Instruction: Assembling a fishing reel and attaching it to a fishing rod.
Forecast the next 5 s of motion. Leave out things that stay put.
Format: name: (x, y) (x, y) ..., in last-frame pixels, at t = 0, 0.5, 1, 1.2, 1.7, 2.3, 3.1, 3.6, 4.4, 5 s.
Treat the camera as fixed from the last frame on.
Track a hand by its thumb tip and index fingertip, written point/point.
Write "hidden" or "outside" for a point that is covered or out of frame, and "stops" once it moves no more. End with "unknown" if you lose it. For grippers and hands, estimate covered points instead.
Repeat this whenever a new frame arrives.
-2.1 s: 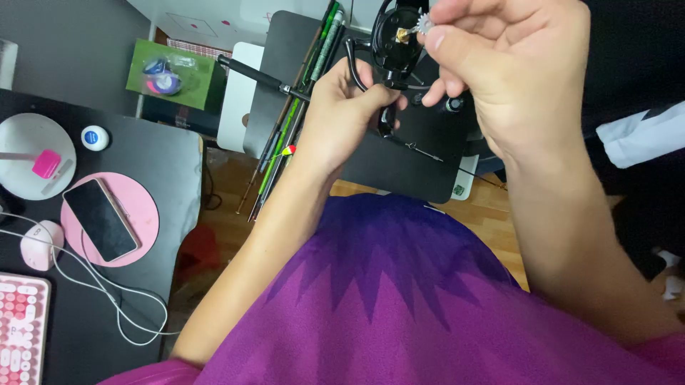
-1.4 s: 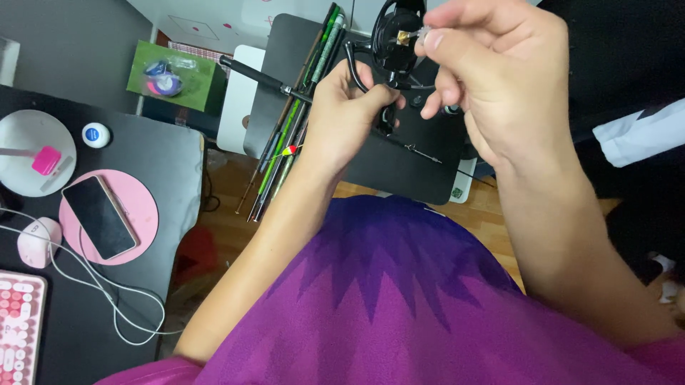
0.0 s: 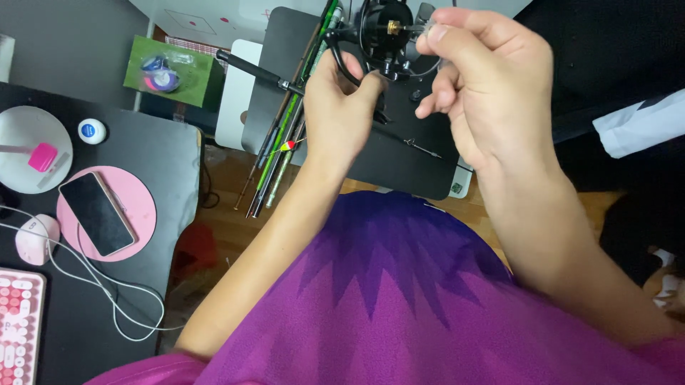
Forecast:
black spinning reel body: (377, 41) (366, 30) (354, 20) (361, 26) (376, 36) (389, 43) (382, 41) (358, 18) (383, 38) (395, 46)
small silver toothed washer: (428, 29) (434, 23) (437, 18) (436, 17) (423, 12) (424, 15) (433, 24) (456, 19) (447, 24) (442, 10)
left hand: (379, 76)/(357, 77) (368, 62)/(347, 68) (356, 52)/(335, 65) (362, 59)/(343, 68) (377, 75)/(355, 70) (387, 84)/(366, 77) (380, 79)/(358, 74) (352, 43)/(334, 44) (373, 79)/(354, 74) (387, 85)/(368, 77)
right hand: (441, 30)/(437, 19) (446, 33)/(444, 10) (448, 29)/(446, 10) (445, 26)/(440, 6) (431, 23)/outside (429, 23)/outside (447, 21)/(443, 11) (467, 24)/(471, 29) (458, 21)/(451, 10) outside/(462, 14)

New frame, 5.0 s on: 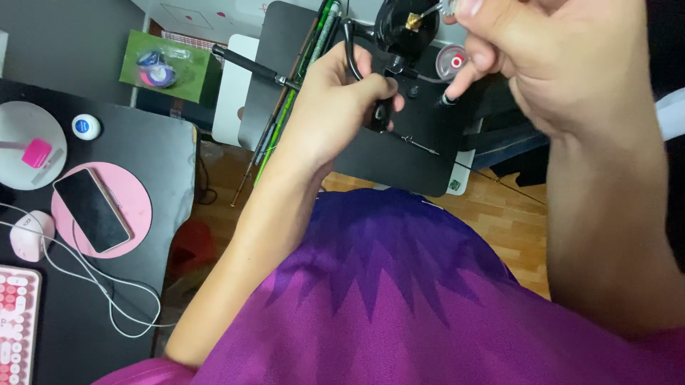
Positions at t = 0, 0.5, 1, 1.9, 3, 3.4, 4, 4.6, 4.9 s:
black spinning reel body: (398, 43) (398, 51) (400, 62) (403, 67) (400, 83) (391, 73) (395, 66) (395, 60) (397, 54)
small silver toothed washer: (447, 6) (442, 24) (442, 37) (446, 46) (443, 72) (445, 56) (440, 44) (453, 11) (455, 11)
left hand: (390, 82)/(371, 75) (387, 91)/(366, 81) (385, 100)/(366, 90) (385, 108)/(367, 96) (375, 120)/(359, 108) (366, 105)/(352, 95) (376, 108)/(357, 96) (381, 98)/(361, 91) (384, 95)/(365, 87)
right hand: outside/(468, 11) (459, 14)/(438, 3) (456, 18)/(435, 20) (458, 28)/(435, 35) (450, 59)/(436, 62) (453, 41)/(440, 43) (458, 32)/(441, 27) (463, 22)/(466, 40) (469, 13)/(457, 28)

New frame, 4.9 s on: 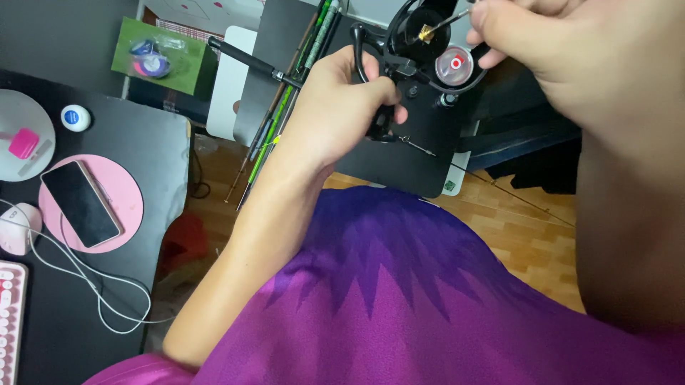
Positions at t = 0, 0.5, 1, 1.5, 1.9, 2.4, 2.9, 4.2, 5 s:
black spinning reel body: (409, 49) (408, 45) (413, 45) (411, 43) (410, 44) (403, 33) (402, 28) (402, 27) (369, 61)
small silver toothed washer: (474, 6) (459, 6) (467, 6) (462, 3) hidden hidden hidden hidden (387, 52)
left hand: (394, 91)/(375, 83) (394, 88)/(375, 82) (400, 89)/(379, 81) (399, 88)/(378, 81) (397, 88)/(376, 81) (397, 78)/(376, 70) (396, 76)/(374, 68) (396, 73)/(377, 64) (367, 99)/(350, 95)
right hand: (488, 9)/(475, 24) (484, 36)/(492, 21) (467, 18)/outside (490, 34)/(488, 25) (487, 31)/(485, 17) (458, 9)/outside (481, 17)/(476, 12) (476, 22)/(470, 13) (396, 66)/(405, 50)

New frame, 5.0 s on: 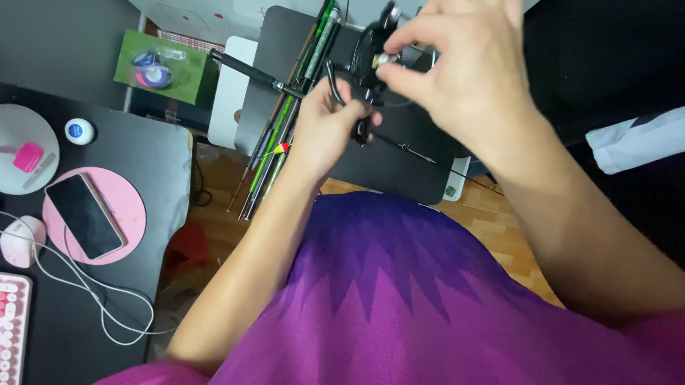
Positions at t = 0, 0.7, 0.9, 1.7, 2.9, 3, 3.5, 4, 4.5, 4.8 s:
black spinning reel body: (366, 66) (361, 88) (360, 90) (308, 81) (305, 77) (305, 77) (305, 78) (307, 65) (356, 21) (345, 23)
small silver toothed washer: (383, 59) (378, 83) (377, 84) (307, 72) (307, 68) (306, 67) (308, 67) (306, 54) hidden hidden
purple spool with green line: (443, 102) (443, 102) (443, 102) (443, 102) hidden hidden (442, 95) (427, 69) hidden hidden
left hand: (365, 104)/(348, 100) (362, 120)/(349, 115) (362, 121)/(350, 117) (314, 110)/(310, 110) (312, 107)/(297, 109) (312, 106)/(297, 108) (313, 107)/(298, 110) (316, 97)/(309, 98) (346, 60)/(337, 61) (347, 55)/(333, 54)
right hand: (393, 71)/(401, 56) (380, 93)/(381, 83) (373, 96)/(377, 81) (426, 148)/(429, 145) (408, 104)/(415, 93) (424, 101)/(433, 87) (445, 107)/(458, 92) (459, 78)/(445, 82) outside unknown

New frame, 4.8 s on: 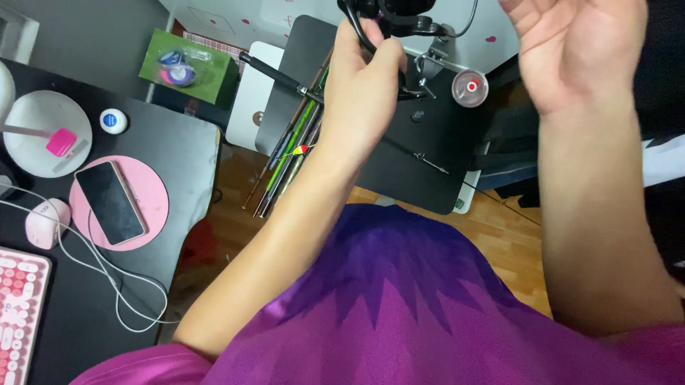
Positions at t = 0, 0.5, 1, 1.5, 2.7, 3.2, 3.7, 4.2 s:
black spinning reel body: (398, 11) (397, 19) (391, 23) (386, 23) (378, 36) (382, 25) (382, 26) (400, 40)
purple spool with green line: hidden hidden hidden hidden (471, 32) (469, 32) (471, 34) (448, 31)
left hand: (397, 41)/(383, 40) (395, 44)/(380, 44) (389, 49)/(377, 43) (386, 51)/(373, 34) (374, 72)/(364, 67) (378, 61)/(371, 42) (385, 63)/(374, 35) (397, 76)/(386, 69)

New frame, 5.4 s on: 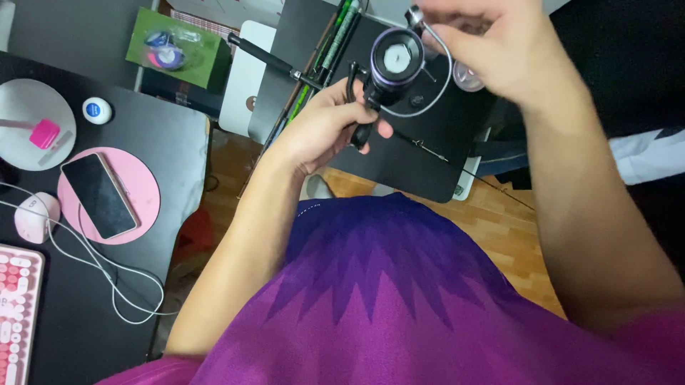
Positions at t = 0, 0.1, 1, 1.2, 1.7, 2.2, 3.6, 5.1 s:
black spinning reel body: (381, 88) (375, 84) (344, 86) (336, 84) (338, 103) (360, 75) (375, 69) (405, 100)
purple spool with green line: (396, 58) (389, 54) (350, 63) (342, 62) (369, 54) (397, 45) (399, 39) (438, 92)
left hand: (369, 109)/(366, 103) (366, 108)/(361, 102) (348, 115)/(341, 112) (340, 113)/(333, 112) (360, 100)/(351, 87) (368, 96)/(355, 90) (368, 99)/(358, 92) (388, 134)/(377, 121)
right hand: (439, 25)/(431, 13) (434, 33)/(428, 24) (343, 148)/(347, 141) (336, 155)/(338, 148) (340, 89)/(347, 90) (360, 52)/(372, 49) (479, 7)/(447, 39) outside/(554, 14)

